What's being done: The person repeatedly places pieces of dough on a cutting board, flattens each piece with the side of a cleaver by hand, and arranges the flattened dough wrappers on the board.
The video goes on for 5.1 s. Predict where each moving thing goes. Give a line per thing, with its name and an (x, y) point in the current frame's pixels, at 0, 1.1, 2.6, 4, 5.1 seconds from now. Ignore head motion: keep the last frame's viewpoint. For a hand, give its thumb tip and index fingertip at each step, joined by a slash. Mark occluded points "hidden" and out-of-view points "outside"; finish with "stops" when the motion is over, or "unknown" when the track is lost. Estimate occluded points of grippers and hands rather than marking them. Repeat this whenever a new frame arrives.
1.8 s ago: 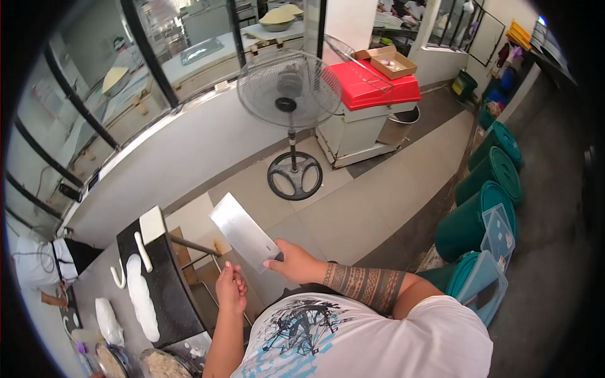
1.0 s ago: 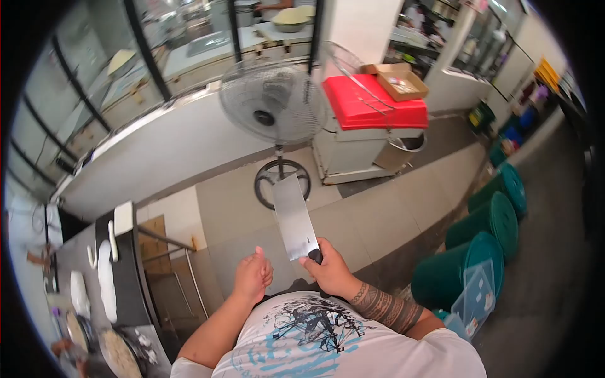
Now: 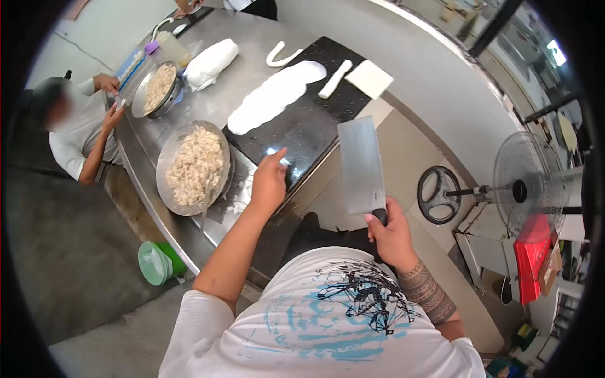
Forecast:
steel cleaver with black handle: (362, 166) (374, 51) (338, 175) (326, 173) (317, 165)
left hand: (278, 166)/(283, 148) (313, 137)/(298, 117) (293, 165)/(295, 162) (327, 162)/(329, 133) (318, 158)/(325, 123)
right hand: (366, 216)/(371, 201) (389, 79)/(385, 85) (348, 201)/(353, 202) (342, 188)/(342, 175) (327, 183)/(333, 169)

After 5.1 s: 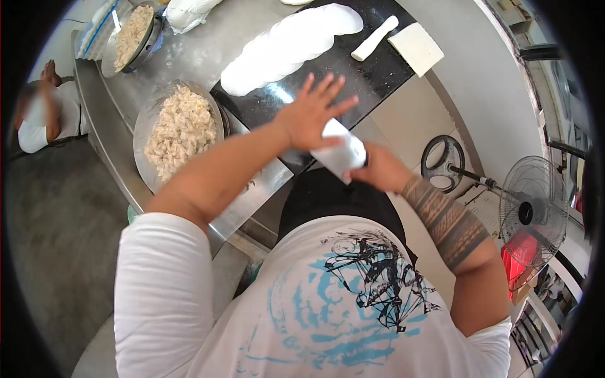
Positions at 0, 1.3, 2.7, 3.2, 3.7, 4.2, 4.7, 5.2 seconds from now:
steel cleaver with black handle: (337, 149) (356, 134) (377, 136) (419, 82) (382, 58) (420, 81) (381, 166) (393, 147)
white dough piece: hidden (314, 139) (343, 18) (342, 19) hidden hidden hidden hidden
white dough piece: hidden hidden hidden hidden (355, 57) (305, 122) (312, 139) hidden
left hand: (340, 140)/(357, 99) (364, 120)/(386, 88) outside (363, 67)/(354, 49) (362, 63)/(356, 51) (311, 126)/(309, 114) (323, 149)/(317, 130) (367, 137)/(364, 94)
right hand: (347, 174)/(355, 153) (364, 158)/(374, 144) (387, 172)/(389, 169) (434, 122)/(432, 112) (428, 89)/(424, 83) (424, 104)/(418, 112) (380, 196)/(381, 199) (400, 181)/(402, 177)

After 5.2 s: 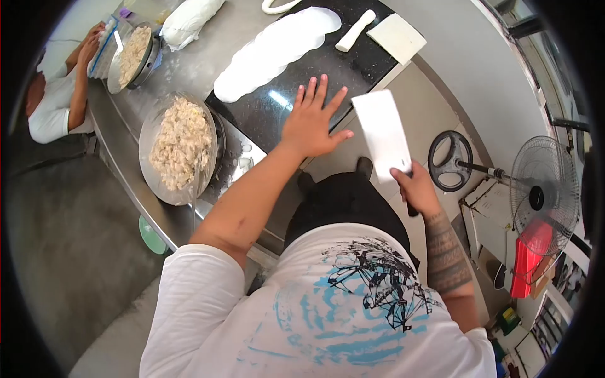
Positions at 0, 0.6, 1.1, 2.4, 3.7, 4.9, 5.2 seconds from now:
steel cleaver with black handle: (382, 136) (337, 157) (319, 109) (331, 152) (354, 148) (392, 47) (366, 39)
left hand: (351, 127)/(343, 85) (342, 151)/(348, 111) (323, 94)/(332, 58) (337, 139)/(356, 103) (298, 113)/(296, 105) (355, 53)/(340, 40) (350, 63)/(340, 55)
right hand: (392, 170)/(396, 167) (354, 174)/(354, 155) (335, 135)/(345, 119) (340, 177)/(351, 160) (377, 178)/(387, 168) (419, 85)/(424, 80) (425, 67)/(425, 61)

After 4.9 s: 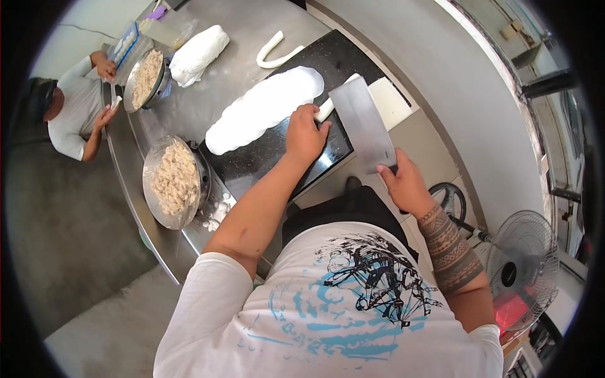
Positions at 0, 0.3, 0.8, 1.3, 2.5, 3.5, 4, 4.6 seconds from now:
steel cleaver with black handle: (363, 125) (331, 121) (358, 89) (361, 181) (281, 205) (292, 215) (287, 211) (297, 208)
white dough piece: hidden (318, 126) (278, 139) (264, 196) hidden hidden hidden hidden
left hand: (329, 125)/(316, 111) (323, 134)/(313, 127) (285, 146)/(275, 134) (263, 202)/(262, 195) (281, 188)/(288, 157) (296, 213)/(313, 183) (289, 205)/(305, 176) (302, 203)/(320, 173)
right hand: (380, 169)/(389, 163) (386, 154)/(388, 147) (383, 136)/(390, 135) (355, 209)/(356, 213) (295, 226)/(302, 210) (297, 234)/(312, 218) (295, 231)/(306, 214) (301, 228)/(316, 214)

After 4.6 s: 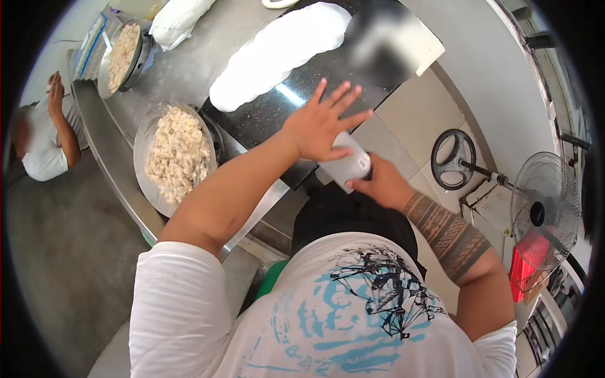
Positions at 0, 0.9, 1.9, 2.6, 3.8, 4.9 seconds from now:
steel cleaver with black handle: (344, 160) (356, 110) (319, 169) (422, 98) (421, 76) (385, 136)
white dough piece: hidden (309, 138) (290, 113) hidden hidden hidden
left hand: (351, 151)/(371, 113) (357, 86)/(362, 54) (284, 109)/(289, 87) (358, 57)/(345, 40) (298, 138)/(292, 125) (348, 123)/(325, 75)
right hand: (351, 184)/(362, 165) (368, 130)/(379, 112) (338, 210)/(346, 197) (442, 140)/(440, 127) (428, 101)/(422, 109) (402, 177)/(404, 167)

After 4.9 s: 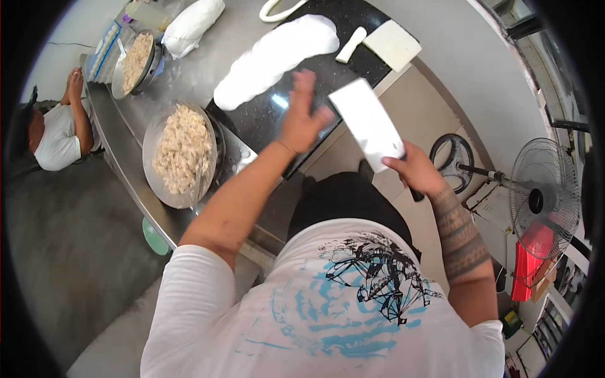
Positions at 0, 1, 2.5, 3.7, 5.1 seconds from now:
steel cleaver with black handle: (368, 125) (319, 119) (338, 99) (315, 114) (353, 64)
left hand: (330, 111)/(309, 73) (319, 100)/(329, 68) (341, 89)/(347, 56) (291, 117)/(291, 108) (343, 81)/(333, 74)
right hand: (386, 160)/(389, 153) (335, 140)/(339, 121) (355, 123)/(361, 105) (326, 149)/(336, 141) (413, 89)/(413, 83)

